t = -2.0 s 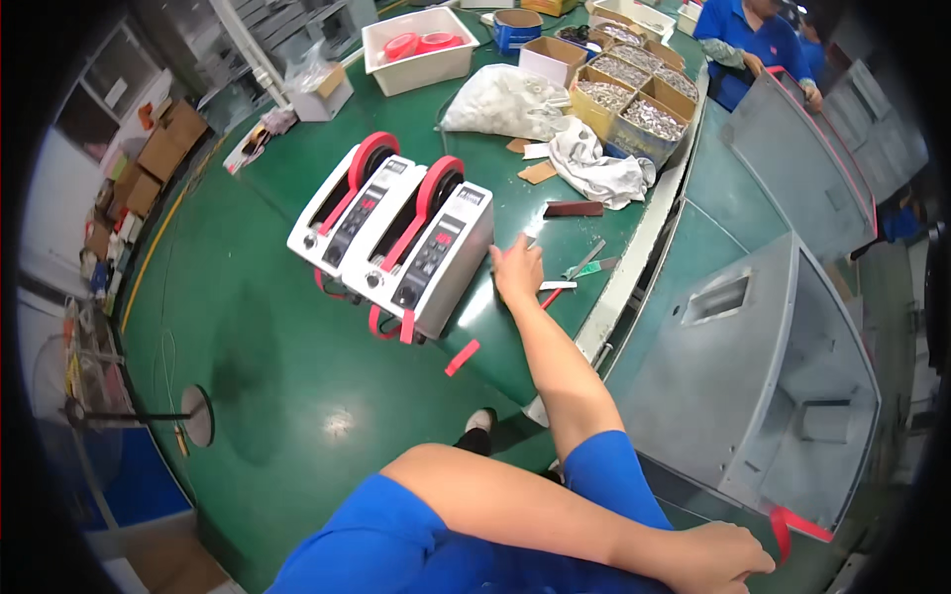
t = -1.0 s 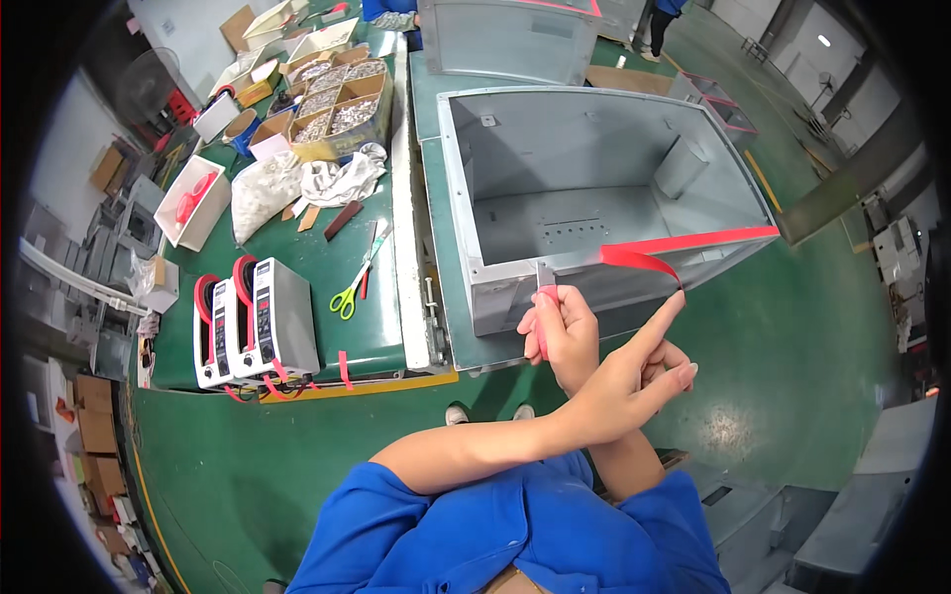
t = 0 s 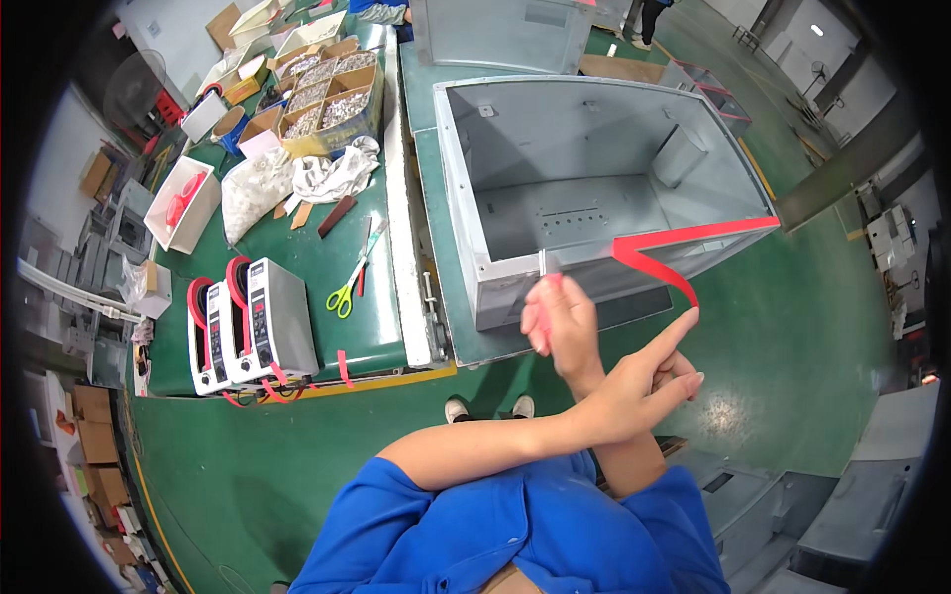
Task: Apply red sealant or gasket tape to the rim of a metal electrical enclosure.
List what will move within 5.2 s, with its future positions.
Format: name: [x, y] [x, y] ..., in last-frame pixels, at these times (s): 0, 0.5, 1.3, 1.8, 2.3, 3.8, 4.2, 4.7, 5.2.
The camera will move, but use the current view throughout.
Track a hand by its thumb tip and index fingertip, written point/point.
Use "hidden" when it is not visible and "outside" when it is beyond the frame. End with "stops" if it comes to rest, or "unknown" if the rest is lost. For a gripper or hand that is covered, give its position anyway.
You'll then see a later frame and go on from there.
red gasket tape strip: [657, 239] [658, 242] [655, 242] [653, 242] [657, 244] [646, 244] [646, 240] [634, 246] [630, 248]
pink utility knife: [548, 297] [546, 293] [538, 290] [555, 290] hidden [387, 288] stops
right hand: [540, 285]/[525, 302] [535, 283]/[522, 302] [526, 286]/[520, 298] [543, 284]/[533, 302] [543, 295]/[549, 286] [680, 272]/[684, 260] [696, 197]/[699, 186] [687, 200]/[687, 190] [688, 210]/[687, 196]

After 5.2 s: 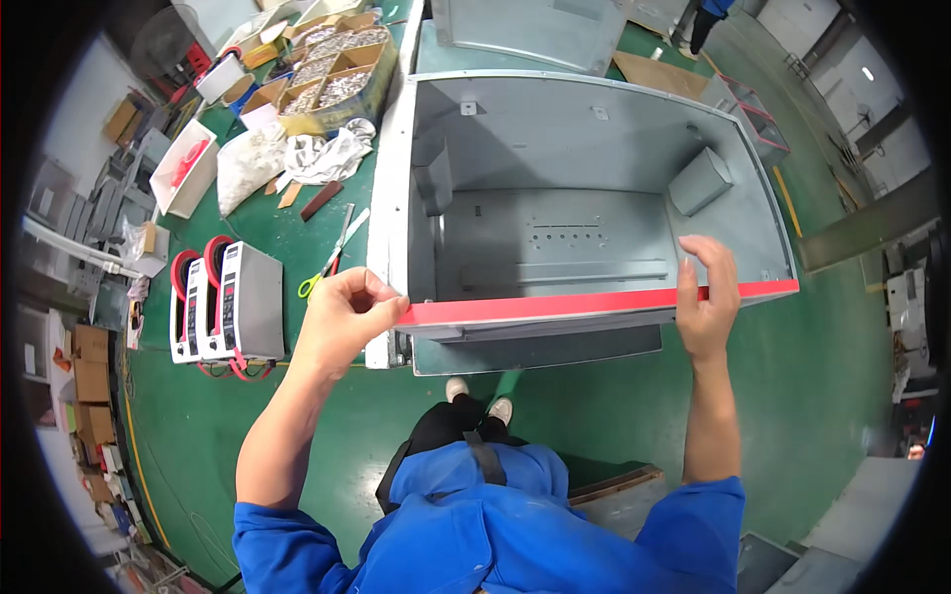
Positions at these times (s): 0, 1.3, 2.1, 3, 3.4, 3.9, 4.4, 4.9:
right hand: [685, 264]/[687, 246] [578, 338]/[570, 297] [573, 331]/[559, 300] [562, 340]/[548, 301] [514, 342]/[489, 303] unknown

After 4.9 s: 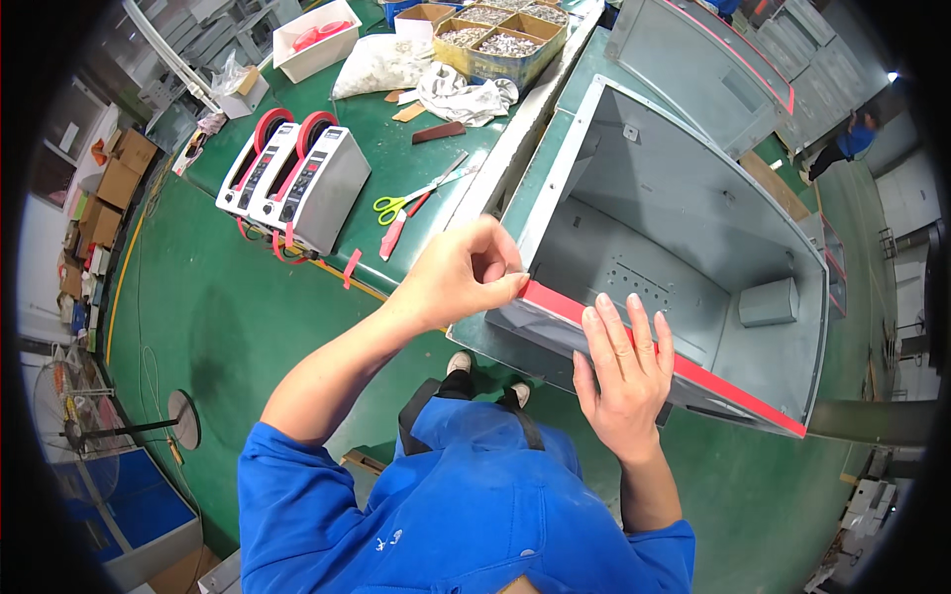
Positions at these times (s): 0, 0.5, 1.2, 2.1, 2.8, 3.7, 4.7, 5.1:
gray metal enclosure: [661, 260] [661, 260] [674, 292] [676, 285] [678, 285] [687, 277] [694, 378] [653, 313]
red gasket tape strip: [669, 361] [656, 376] [634, 369] [677, 410] [695, 383] [730, 355] [790, 390] [757, 252]
left hand: [517, 277]/[509, 263] [467, 273]/[482, 247] [541, 261]/[558, 237] [565, 403]/[600, 366] [640, 376]/[678, 313] [600, 318]/[607, 268] [638, 367]/[671, 349] [608, 413]/[627, 380]
right hand: [588, 355]/[590, 314] [497, 329]/[508, 280] [780, 447]/[801, 435] [832, 361]/[829, 342] [777, 371]/[784, 360] [544, 372]/[539, 363] unknown

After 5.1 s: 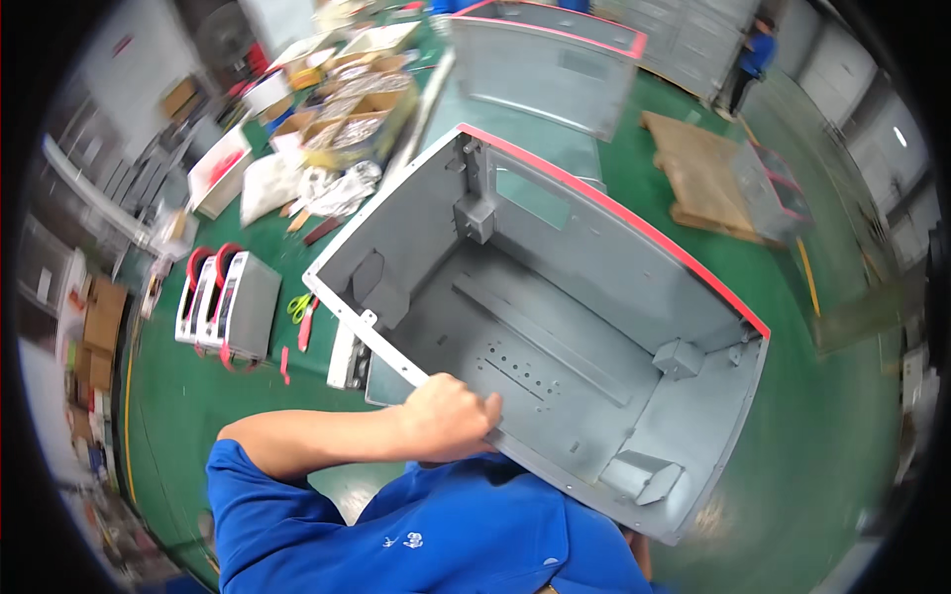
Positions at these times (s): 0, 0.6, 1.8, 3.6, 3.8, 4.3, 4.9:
gray metal enclosure: [542, 327] [511, 286] [526, 283] stops
red gasket tape strip: [632, 218] [525, 142] [549, 148] stops
red gasket tape strip: hidden hidden [243, 417] [546, 371] stops
left hand: [474, 440]/[481, 405] [462, 444]/[473, 423] [265, 450]/[261, 450] [233, 317]/[233, 320] [235, 315]/[232, 318] [246, 318]/[245, 321] [246, 311]/[244, 313]

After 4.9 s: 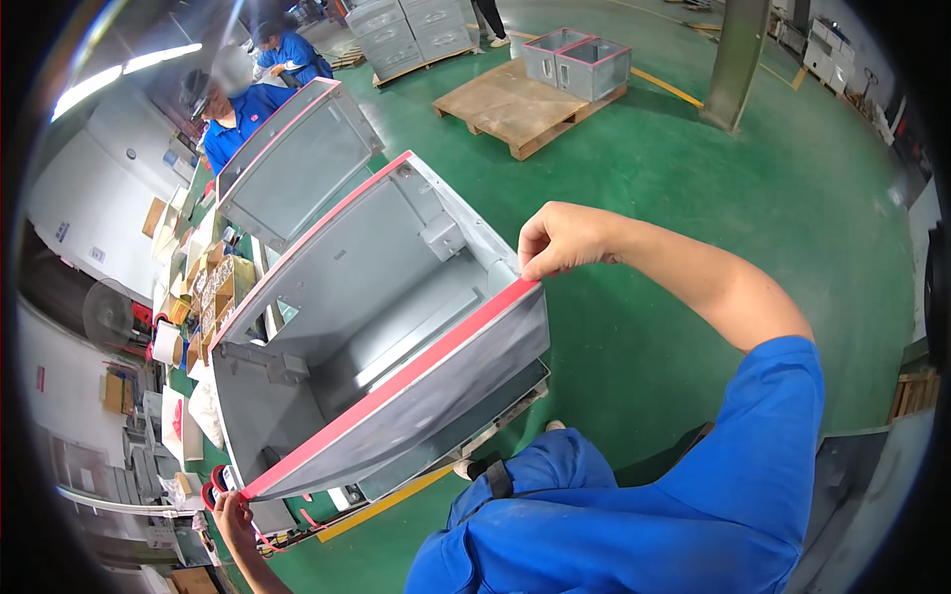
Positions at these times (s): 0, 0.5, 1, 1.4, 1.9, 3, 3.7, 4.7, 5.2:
red gasket tape strip: [389, 391] [389, 390] [392, 389] [388, 393] [392, 396] [390, 403] [381, 405] [357, 420] [348, 424]
right hand: [530, 277]/[533, 274] [530, 279]/[534, 275] [532, 279]/[536, 273] [536, 278]/[537, 273] [539, 268]/[534, 258] [541, 265]/[546, 258] [545, 261]/[548, 249] [492, 356]/[457, 330] [476, 367]/[441, 338]

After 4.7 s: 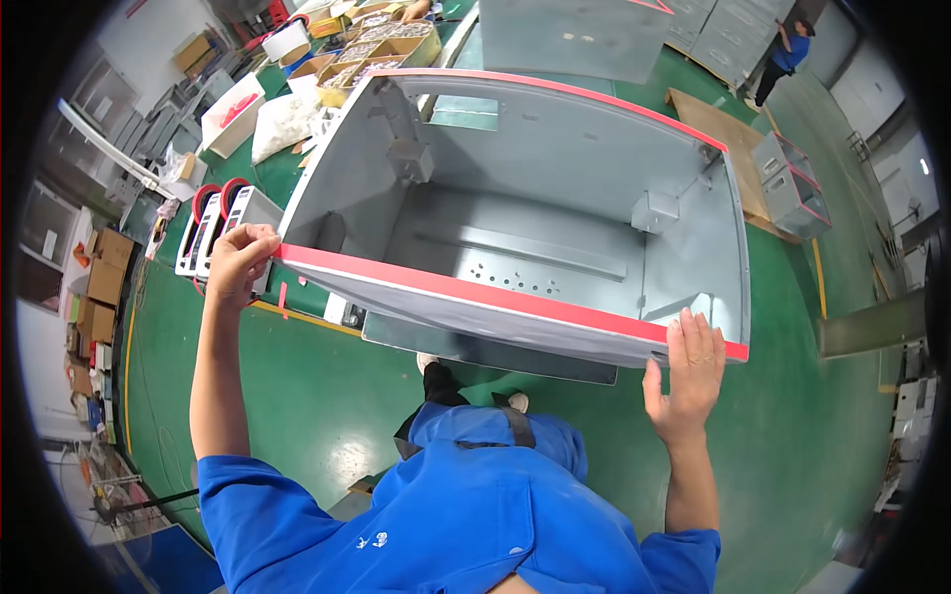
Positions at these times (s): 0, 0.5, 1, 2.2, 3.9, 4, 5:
red gasket tape strip: [508, 298] [499, 296] [492, 294] [458, 284] [432, 277] [433, 278] [384, 276]
left hand: [273, 240]/[265, 242] [278, 241]/[268, 245] [280, 243]/[270, 244] [289, 242]/[280, 243] [296, 244]/[288, 247] [296, 244]/[288, 248] [291, 246]/[297, 229]
right hand: [659, 362]/[674, 324] [645, 359]/[664, 320] [542, 344]/[542, 296] [505, 336]/[500, 286] unknown

